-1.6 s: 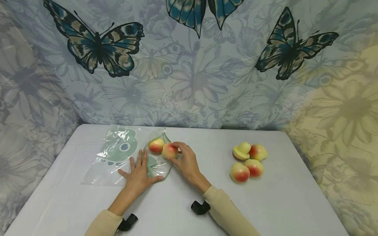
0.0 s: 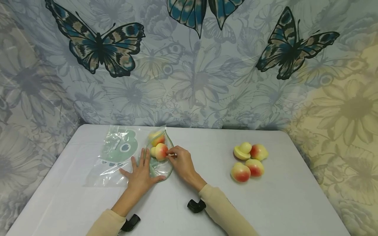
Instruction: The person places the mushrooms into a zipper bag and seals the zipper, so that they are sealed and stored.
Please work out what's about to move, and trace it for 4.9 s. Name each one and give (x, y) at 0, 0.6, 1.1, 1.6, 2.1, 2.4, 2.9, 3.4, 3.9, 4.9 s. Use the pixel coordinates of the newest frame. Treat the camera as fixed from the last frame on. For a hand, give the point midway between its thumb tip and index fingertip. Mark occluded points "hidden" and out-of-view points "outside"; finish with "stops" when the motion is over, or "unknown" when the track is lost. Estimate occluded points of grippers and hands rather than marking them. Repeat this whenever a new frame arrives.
right hand: (171, 155) (167, 154) (165, 154) (164, 155) (166, 156) (167, 157) (177, 151) (202, 145) (223, 148) (245, 169)

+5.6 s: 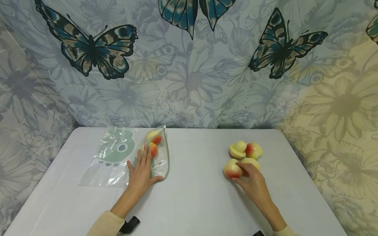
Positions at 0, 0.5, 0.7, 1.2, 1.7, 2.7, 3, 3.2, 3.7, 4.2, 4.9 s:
yellow and red toy mushroom: (233, 169) (228, 167) (226, 167) (225, 165) (226, 167) (209, 151) (202, 150) (199, 147) (182, 145) (176, 146) (164, 145)
right hand: (241, 173) (235, 173) (234, 171) (230, 163) (235, 164) (217, 150) (209, 150) (206, 148) (191, 146) (183, 147) (172, 144)

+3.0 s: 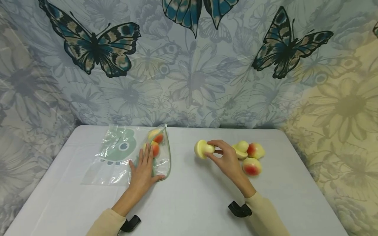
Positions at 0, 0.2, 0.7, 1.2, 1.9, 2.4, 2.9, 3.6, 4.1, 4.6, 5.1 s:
yellow and red toy mushroom: (204, 149) (201, 147) (184, 145) (178, 146) (165, 144) (167, 144) (167, 145) (165, 144) (165, 143) (164, 142) (161, 140)
right hand: (211, 149) (209, 147) (193, 145) (184, 146) (174, 143) (175, 143) (178, 144) (177, 143) (177, 142) (177, 142) (173, 141)

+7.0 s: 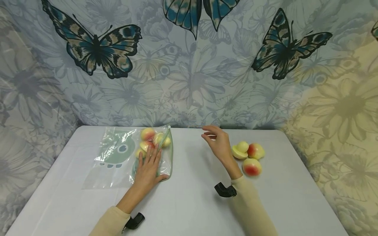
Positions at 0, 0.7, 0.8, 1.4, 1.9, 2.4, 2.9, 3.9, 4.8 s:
yellow and red toy mushroom: (240, 151) (240, 151) (240, 151) (239, 150) (237, 151) (234, 146) (229, 142) (203, 137) (177, 139)
right hand: (207, 132) (236, 134) (239, 135) (244, 144) (243, 147) (240, 143) (235, 139) (211, 136) (184, 136)

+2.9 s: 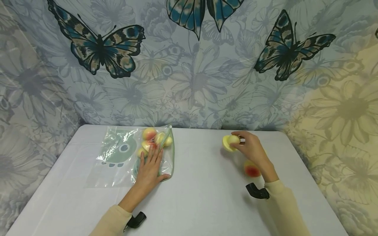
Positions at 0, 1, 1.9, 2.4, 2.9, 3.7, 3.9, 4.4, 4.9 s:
yellow and red toy mushroom: (231, 142) (205, 138) (179, 139) (176, 142) (172, 146) (168, 150) (167, 150) stops
right hand: (237, 140) (213, 136) (186, 137) (184, 139) (180, 143) (181, 148) (180, 149) (177, 149) (175, 152)

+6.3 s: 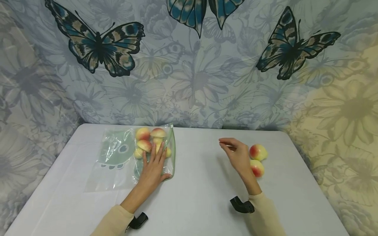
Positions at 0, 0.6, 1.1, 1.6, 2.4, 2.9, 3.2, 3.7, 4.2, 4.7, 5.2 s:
yellow and red toy mushroom: (258, 153) (258, 153) (258, 153) (258, 153) (259, 150) (260, 143) (257, 138) (250, 136) (234, 137) (213, 144) (199, 147)
right hand: (225, 142) (266, 142) (276, 150) (269, 154) (270, 153) (271, 145) (269, 141) (262, 139) (245, 140) (224, 146) (210, 148)

